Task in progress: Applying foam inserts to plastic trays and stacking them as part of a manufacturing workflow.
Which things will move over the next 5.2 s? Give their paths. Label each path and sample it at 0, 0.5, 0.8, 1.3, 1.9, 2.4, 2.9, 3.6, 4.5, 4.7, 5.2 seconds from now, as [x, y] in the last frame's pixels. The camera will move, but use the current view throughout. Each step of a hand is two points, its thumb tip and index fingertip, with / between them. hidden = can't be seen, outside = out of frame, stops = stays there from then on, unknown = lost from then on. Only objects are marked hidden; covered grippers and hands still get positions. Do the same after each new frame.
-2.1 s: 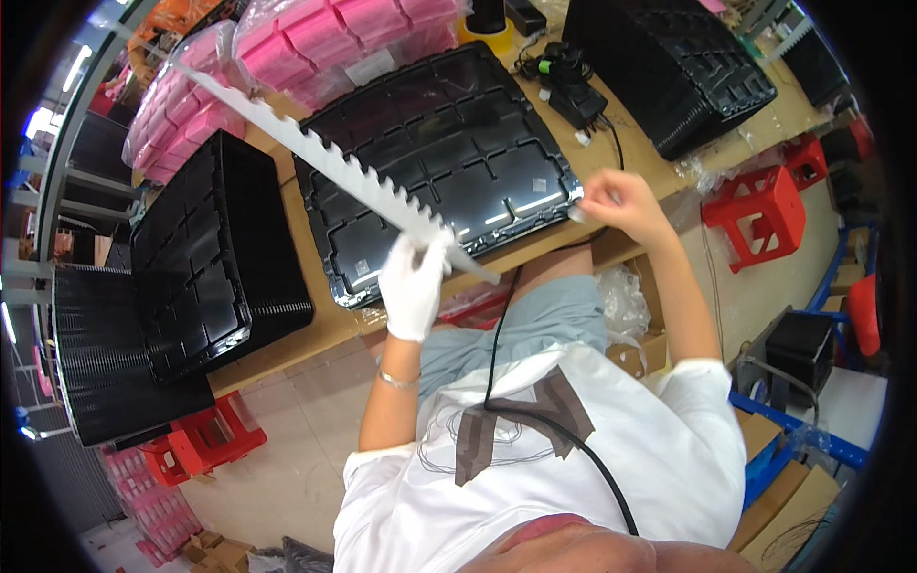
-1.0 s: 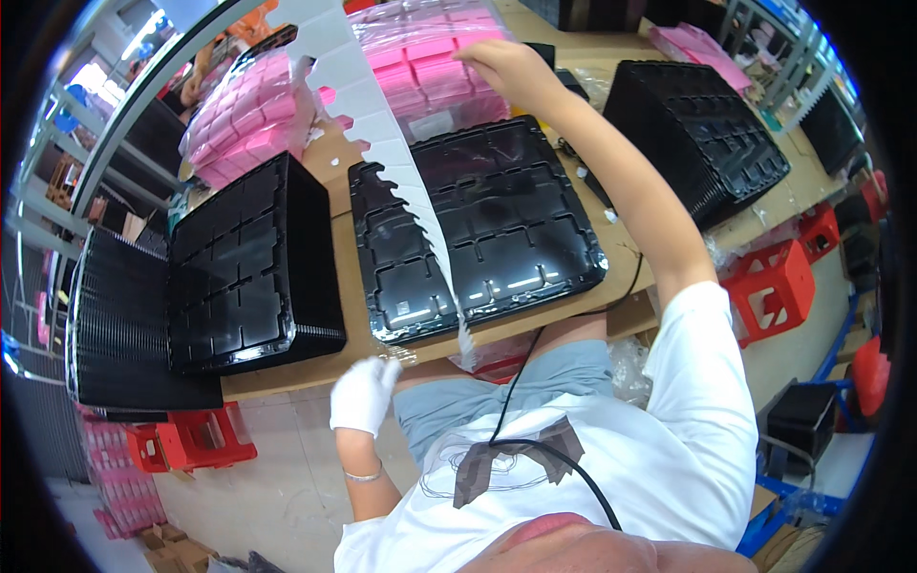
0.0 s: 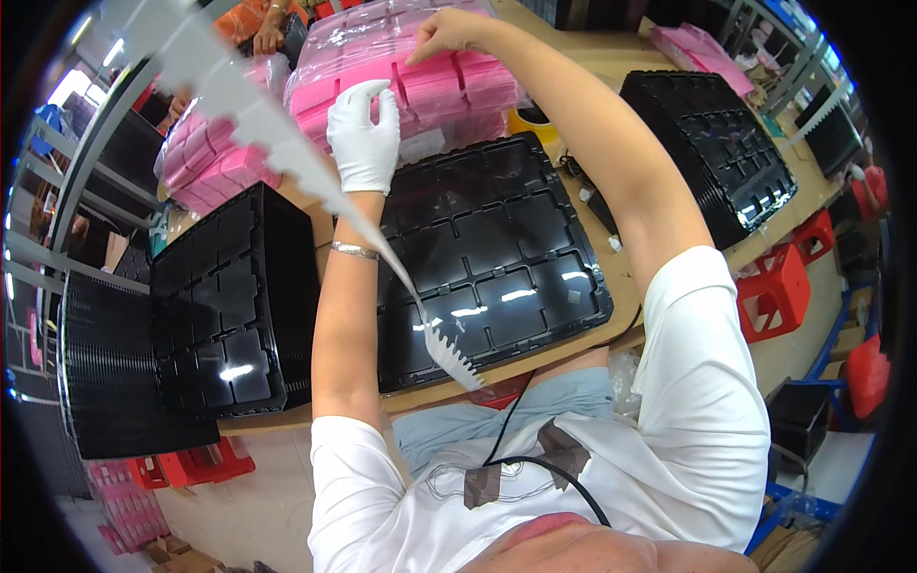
pink foam insert sheet: [394, 50] [382, 58] [402, 88] [422, 149] [461, 252] [472, 269] [469, 256] [488, 269] [480, 272] [471, 267] [470, 263]
left hand: [389, 94]/[383, 84] [431, 77]/[419, 56] [386, 115]/[371, 102] [339, 215]/[324, 201] [396, 340]/[371, 323] [374, 314]/[326, 294] [395, 224]/[371, 203] [423, 390]/[413, 365] [394, 370]/[376, 361] [367, 365]/[355, 354] [380, 352]/[357, 333]
right hand: [419, 70]/[426, 59] [401, 8]/[404, 13] [493, 114]/[510, 77] [552, 147]/[553, 147] [570, 287]/[586, 266] [595, 233]/[608, 217] [512, 181]/[511, 154] [579, 329]/[575, 303] [600, 294]/[594, 287] [592, 280]/[589, 255] [570, 292]/[591, 258]

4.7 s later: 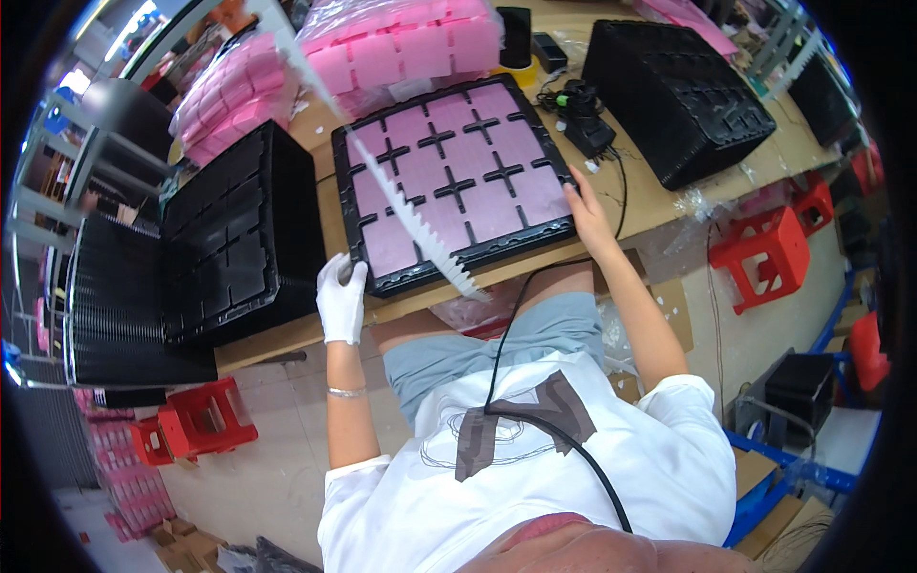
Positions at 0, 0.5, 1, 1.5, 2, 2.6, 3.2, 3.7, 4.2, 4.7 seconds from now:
white strip of adhesive tabs: [361, 148] [361, 148] [361, 148] [342, 95] [582, 95] [528, 94] [382, 164] [337, 203] [343, 216] [309, 231]
black plastic tray: [456, 179] [457, 181] [462, 175] [458, 177] [105, 281] hidden hidden hidden hidden hidden
pink foam insert sheet: [456, 175] [456, 176] [459, 169] [460, 169] [99, 284] hidden hidden hidden hidden hidden
left hand: [358, 266]/[349, 259] [372, 258]/[352, 245] [358, 255]/[359, 239] [354, 226]/[361, 223] [170, 501]/[146, 504] [258, 251]/[247, 241] [441, 272]/[418, 236] [418, 262]/[411, 250] [380, 262]/[380, 253] [334, 274]/[343, 270]
right hand: [569, 187]/[567, 170] [550, 202]/[570, 176] [415, 269]/[396, 255] [467, 311]/[415, 351] [608, 305]/[563, 317] [555, 253]/[489, 245] [428, 234]/[429, 218] [424, 264]/[423, 257] [422, 273]/[422, 269] [394, 248]/[380, 245]

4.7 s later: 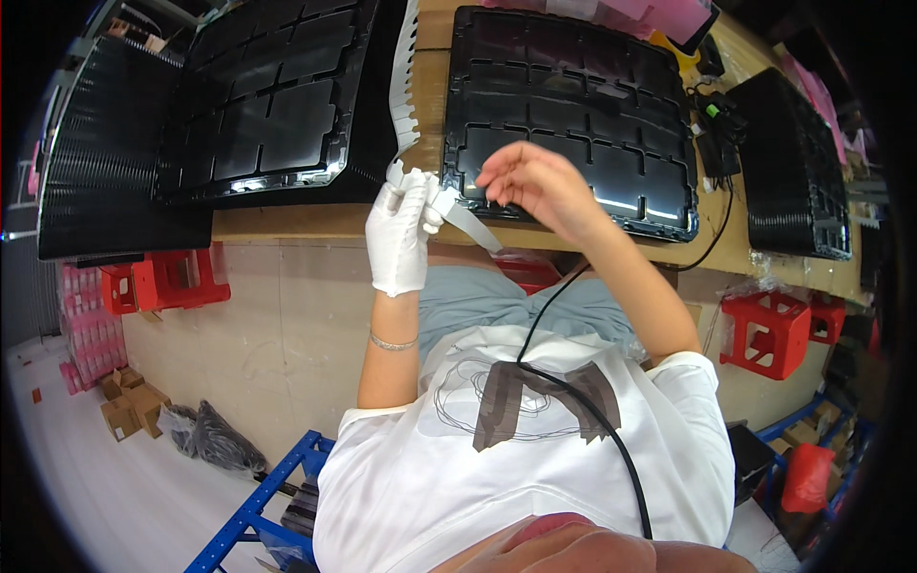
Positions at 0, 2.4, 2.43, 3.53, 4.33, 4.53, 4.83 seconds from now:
white strip of adhesive tabs: [403, 115] [418, 97] [415, 96] [418, 104] [443, 117] [479, 110] [509, 86]
left hand: [414, 179]/[424, 176] [466, 153]/[463, 155] [465, 153]/[462, 156] [452, 161]/[453, 163] [469, 189]/[468, 182] [507, 188]/[504, 181] [537, 178]/[528, 164]
right hand: [509, 178]/[490, 167] [484, 23]/[488, 18] [485, 24]/[488, 19] [528, 18]/[515, 19] [545, 192]/[557, 187] [556, 210]/[554, 198] [582, 219]/[586, 213]

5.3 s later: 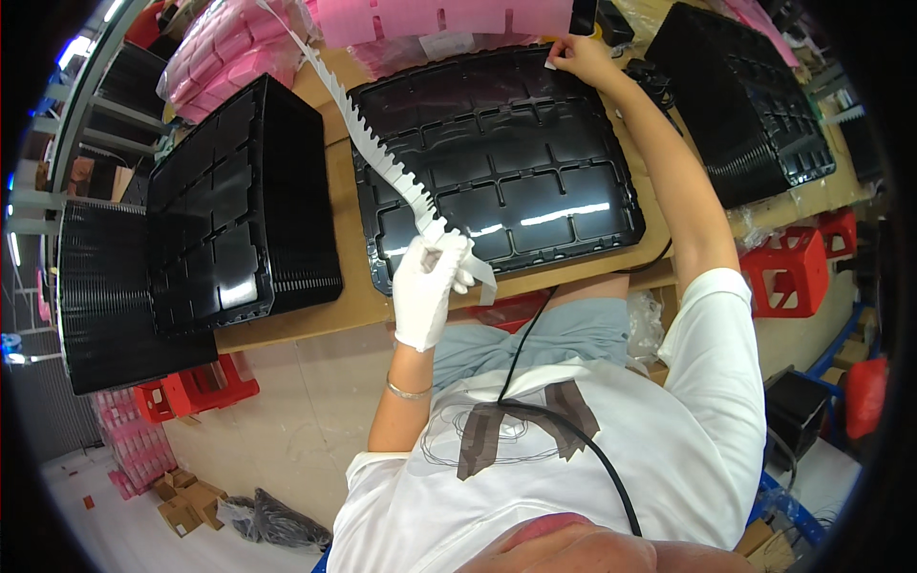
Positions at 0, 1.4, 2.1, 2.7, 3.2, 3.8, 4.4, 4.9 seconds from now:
white strip of adhesive tabs: [380, 158] [410, 162] [435, 177] [415, 162] [441, 177] [407, 125] stops
pink foam insert sheet: [437, 14] [437, 14] [437, 14] [437, 14] [437, 14] [437, 14] outside [454, 14]
left hand: [460, 245]/[454, 231] [490, 249]/[476, 229] [502, 245]/[503, 230] [488, 241]/[490, 228] [495, 298]/[490, 289] [404, 318]/[396, 313] [343, 53]/[374, 64] [318, 80]/[318, 80]
right hand: [548, 61]/[555, 57] [531, 232]/[523, 225] [611, 208]/[618, 203] [608, 205]/[616, 201] [656, 307]/[659, 306] [696, 331]/[700, 330] outside/[569, 7] [589, 37]/[590, 36]

